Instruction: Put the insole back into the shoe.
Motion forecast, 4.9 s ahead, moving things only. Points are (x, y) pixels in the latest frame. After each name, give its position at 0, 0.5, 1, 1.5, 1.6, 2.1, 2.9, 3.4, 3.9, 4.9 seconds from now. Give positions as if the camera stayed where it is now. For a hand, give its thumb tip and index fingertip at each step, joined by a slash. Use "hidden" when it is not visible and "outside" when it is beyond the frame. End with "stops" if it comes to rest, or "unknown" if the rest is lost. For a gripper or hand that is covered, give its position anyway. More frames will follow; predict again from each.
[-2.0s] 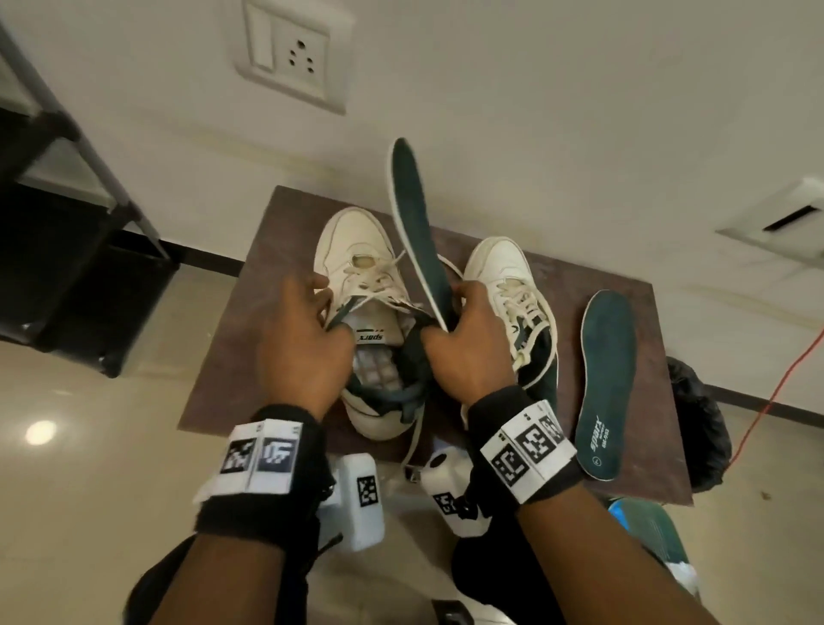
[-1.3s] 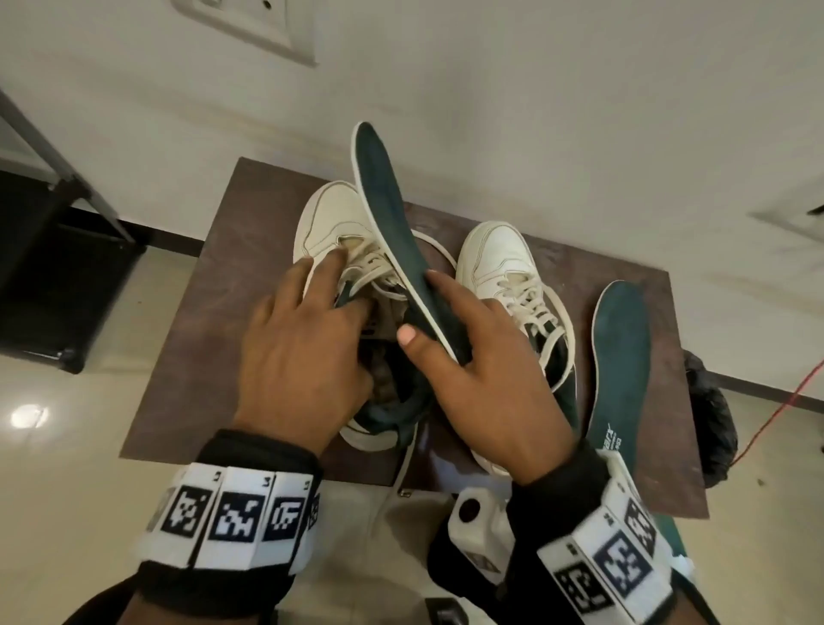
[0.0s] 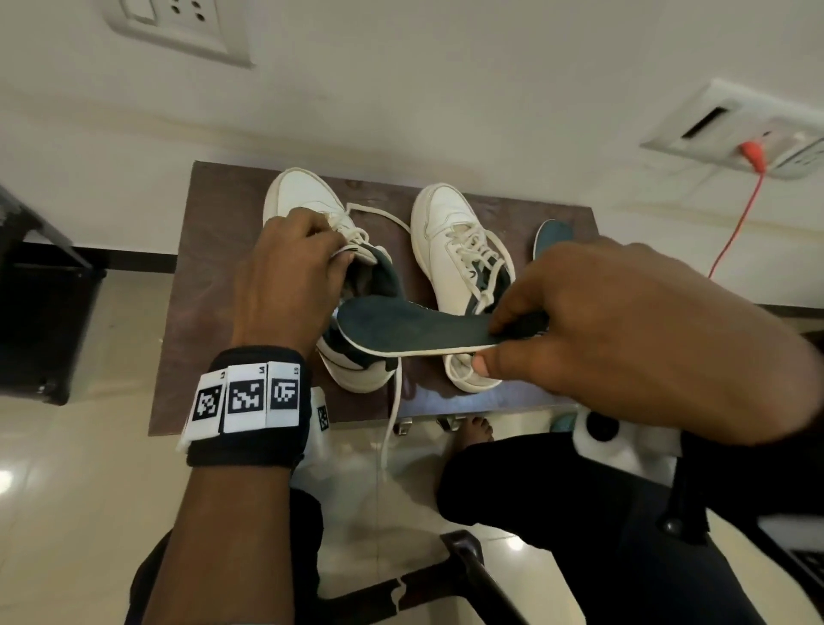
dark green insole: (457, 332) (416, 316) (415, 318) (401, 330) (411, 329) (408, 331) (391, 358) (350, 332) (423, 417) (384, 380)
left hand: (345, 253)/(341, 244) (347, 252)/(348, 249) (347, 280)/(338, 249) (344, 262)/(343, 252) (346, 262)/(345, 259) (350, 271)/(355, 258) (352, 271)/(343, 257) (349, 271)/(344, 256) (348, 273)/(349, 264) (342, 272)/(342, 262)
right hand: (458, 358)/(485, 339) (425, 331)/(446, 325) (423, 329)/(452, 332) (395, 343)/(419, 339) (411, 342)/(437, 348) (405, 342)/(428, 351) (349, 382)/(373, 359) (337, 378)/(358, 365) (326, 330)/(343, 332) (321, 313)/(312, 307)

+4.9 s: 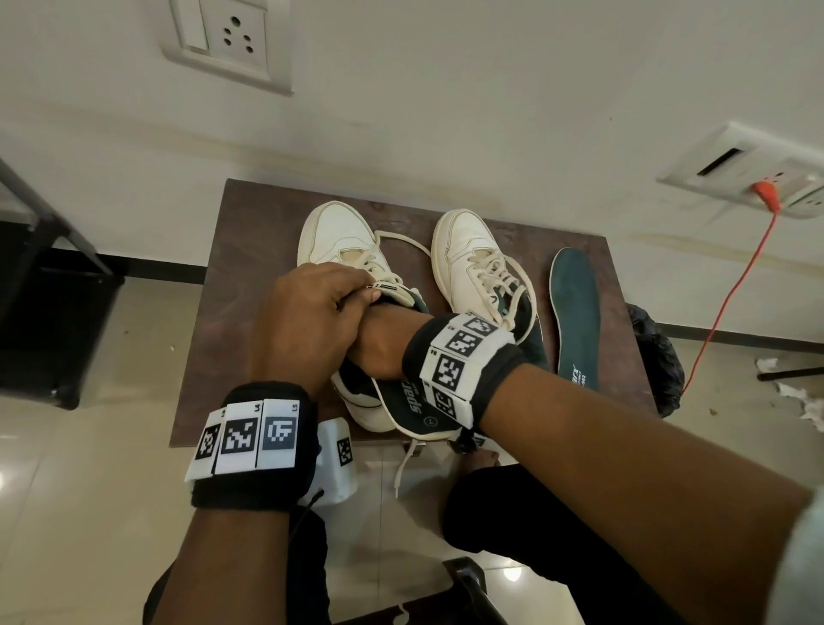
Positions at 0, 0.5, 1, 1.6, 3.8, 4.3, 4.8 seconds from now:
dark green insole: (403, 399) (368, 388) (367, 356) (367, 350) (407, 450) (401, 441) (396, 432)
right hand: (346, 331)/(335, 324) (338, 411)/(351, 380) (356, 384)/(387, 388) (351, 379)/(369, 381) (346, 391)/(360, 390) unknown

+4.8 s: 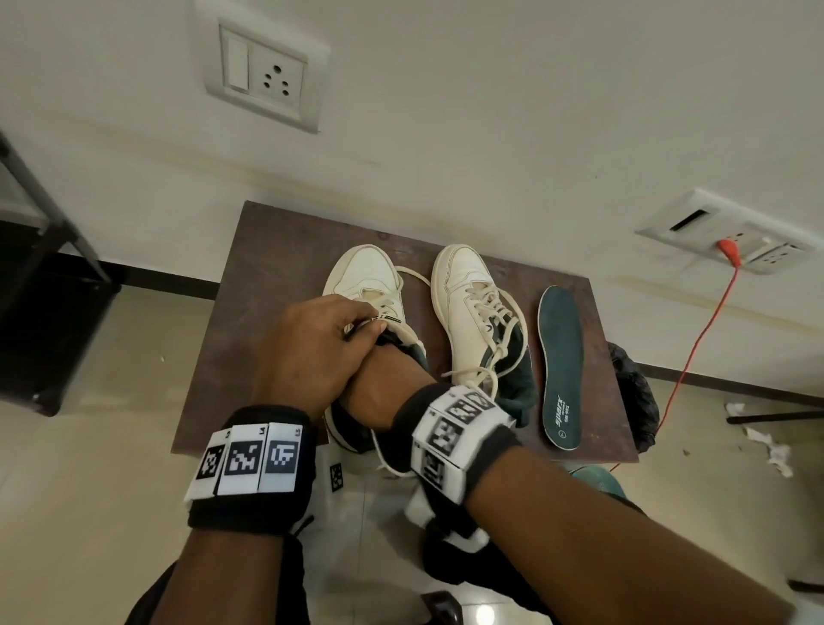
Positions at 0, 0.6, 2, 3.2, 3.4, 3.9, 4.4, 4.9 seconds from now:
dark green insole: (393, 448) (378, 373) (395, 324) (393, 352) (391, 349) (391, 357) (399, 342) (396, 349)
white sneaker with green lining: (372, 335) (371, 339) (365, 314) (370, 322) stops
right hand: (342, 379)/(350, 371) (365, 427)/(373, 436) (365, 360)/(373, 337) (404, 399)/(400, 389) (390, 374)/(405, 394) (408, 425)/(409, 397) (366, 425)/(400, 416) (373, 421)/(402, 412)

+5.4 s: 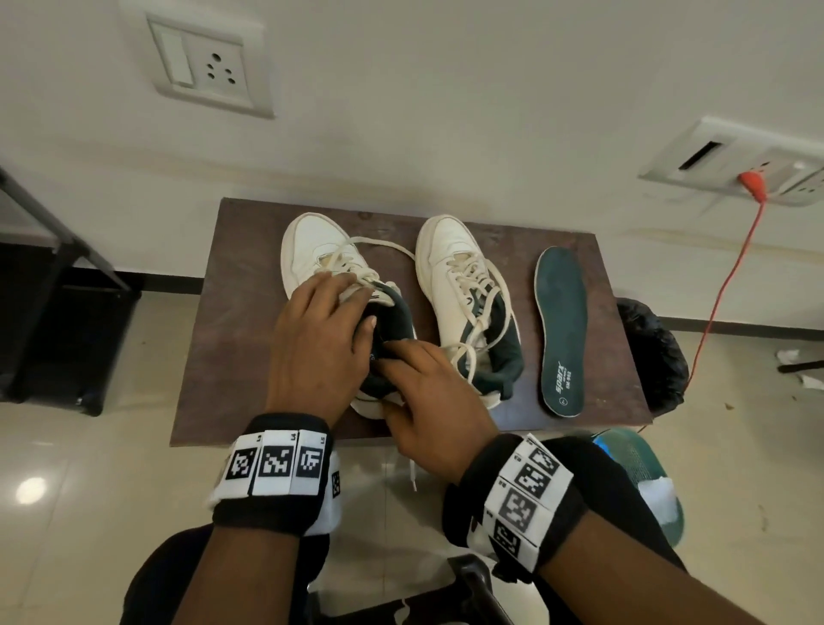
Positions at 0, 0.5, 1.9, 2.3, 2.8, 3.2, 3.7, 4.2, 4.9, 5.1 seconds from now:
dark green insole: (384, 335) (364, 327) stops
dark green insole: (563, 331) (563, 331) (563, 331) (563, 331) (563, 331) (563, 331) (563, 331) (563, 331) (560, 326) (582, 324)
left hand: (367, 318)/(366, 294) (505, 326)/(482, 323) (475, 291)/(471, 283) (468, 295)/(454, 269) (430, 311)/(445, 309) (464, 333)/(463, 300) (478, 302)/(473, 291) (491, 284)/(477, 287) stops
right hand: (389, 406)/(373, 371) (509, 357)/(495, 357) (508, 302)/(509, 296) (514, 294)/(510, 285) (522, 295)/(531, 287) (510, 341)/(536, 324) (526, 332)/(525, 318) (522, 324)/(535, 336) (555, 347)/(579, 329) (584, 344)/(596, 320)

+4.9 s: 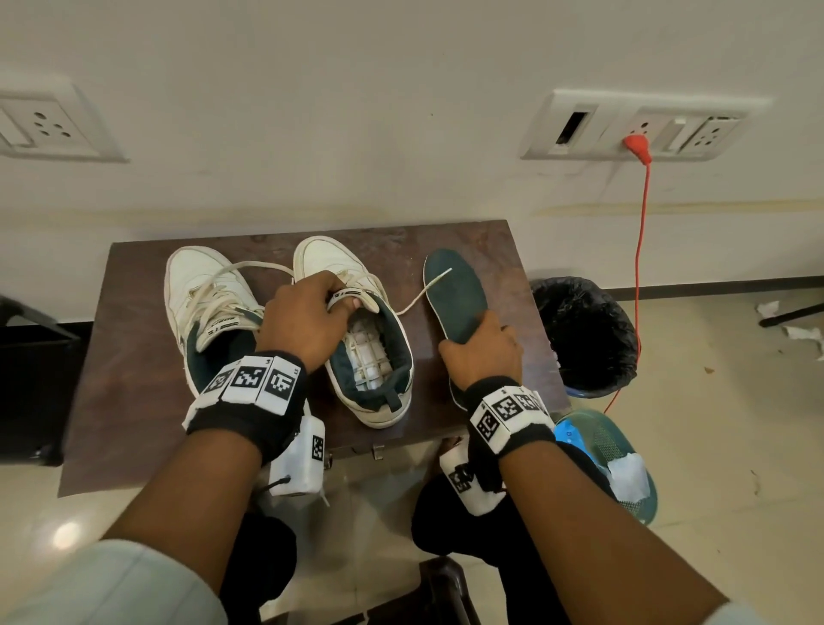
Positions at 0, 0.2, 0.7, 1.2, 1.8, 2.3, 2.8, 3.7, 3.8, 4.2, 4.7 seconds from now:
dark green insole: (462, 320) (461, 324) (463, 478) (269, 502) (297, 464) (323, 477) (304, 431) (308, 482) (314, 483) (303, 515) (268, 451)
white sneaker with green lining: (357, 330) (357, 332) (352, 334) (346, 331) (346, 333) (348, 330) (346, 330) (340, 329) stops
left hand: (356, 293)/(345, 292) (357, 295)/(346, 292) (357, 299)/(344, 295) (359, 308)/(349, 299) (357, 307)/(354, 299) (347, 323)/(352, 303) (348, 324)/(348, 309) (342, 314)/(346, 312) (342, 315)/(346, 314) stops
right hand: (448, 343)/(477, 321) (450, 341)/(470, 313) (467, 448)/(471, 423) (383, 393)/(407, 405) (407, 379)/(435, 426) (376, 424)/(391, 388) (346, 392)/(377, 382) (335, 350)/(381, 370) (340, 355)/(379, 368) (344, 373)/(360, 376) (354, 341)/(360, 348)

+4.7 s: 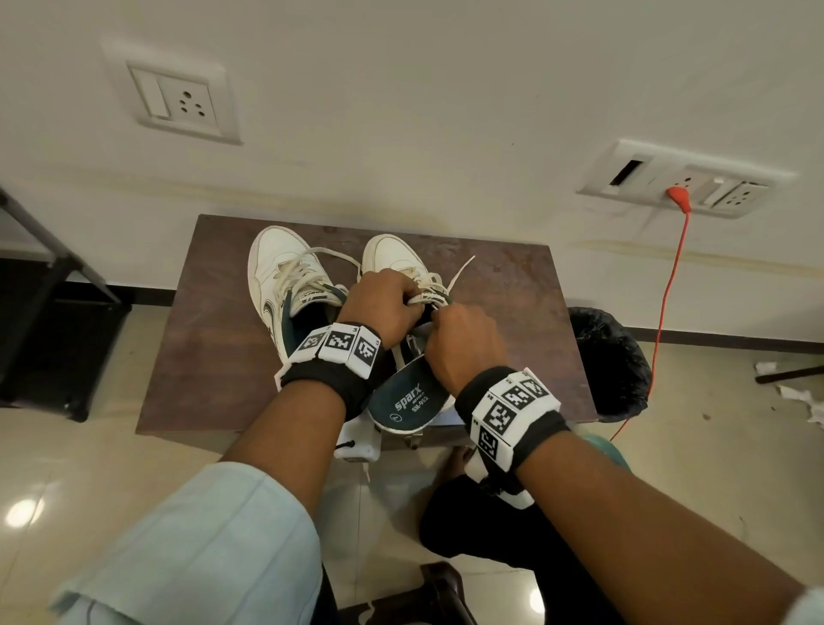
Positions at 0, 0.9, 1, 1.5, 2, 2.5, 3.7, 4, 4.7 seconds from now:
dark green insole: (412, 387) (415, 374) (413, 370) (412, 380) (434, 367) (441, 361) (438, 320) (438, 320) hidden
white sneaker with green lining: (409, 312) (415, 314) (415, 313) (414, 312) (423, 317) (425, 320) (425, 323) (424, 321) (422, 316)
left hand: (421, 303)/(416, 308) (424, 303)/(422, 310) (421, 303)/(422, 307) (422, 298)/(422, 308) (430, 309)/(433, 304) (424, 309)/(433, 305) (428, 306)/(431, 307) (426, 306)/(432, 309) (416, 298)/(425, 287)
right hand: (431, 326)/(433, 334) (415, 330)/(416, 334) (412, 329)/(415, 329) (434, 308)/(435, 316) (432, 325)/(441, 328) (452, 343)/(444, 332) (410, 365)/(426, 373) (426, 357)/(430, 366) (402, 334)/(405, 307)

